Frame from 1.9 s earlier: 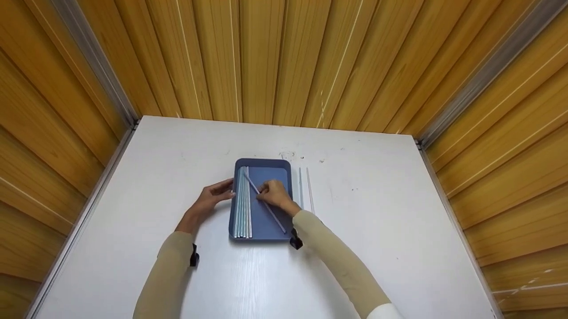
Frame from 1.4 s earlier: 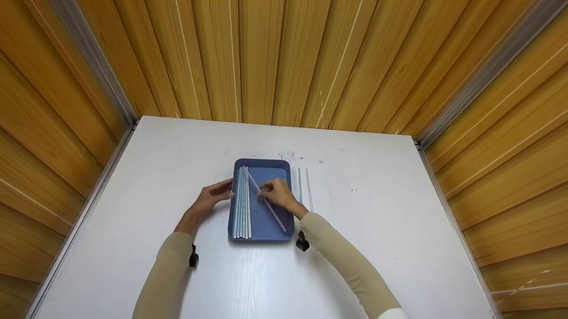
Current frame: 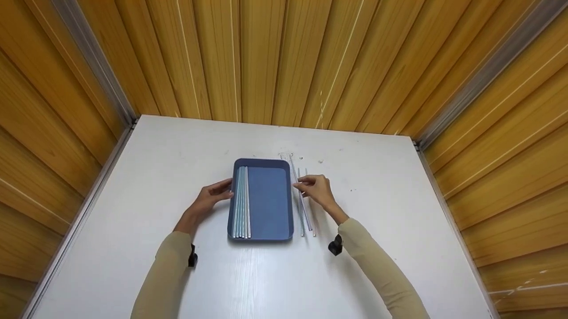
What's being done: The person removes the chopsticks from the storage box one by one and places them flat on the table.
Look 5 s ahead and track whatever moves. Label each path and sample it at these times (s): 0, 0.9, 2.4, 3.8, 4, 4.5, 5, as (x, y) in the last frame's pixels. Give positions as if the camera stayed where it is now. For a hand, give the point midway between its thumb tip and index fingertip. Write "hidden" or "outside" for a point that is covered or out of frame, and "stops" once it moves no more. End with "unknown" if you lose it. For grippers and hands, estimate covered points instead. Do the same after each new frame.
purple chopstick: (301, 193) (322, 201) stops
right hand: (301, 186) (324, 195) (311, 181) (255, 198) stops

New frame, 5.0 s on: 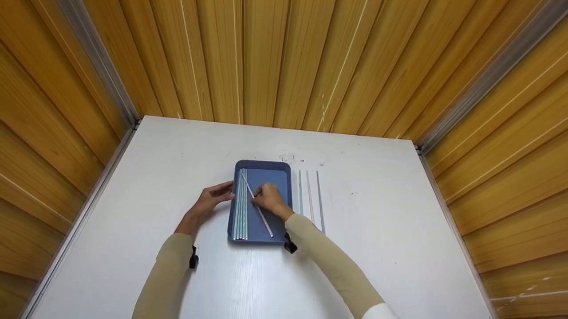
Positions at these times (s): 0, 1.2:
right hand: (258, 202) (266, 191)

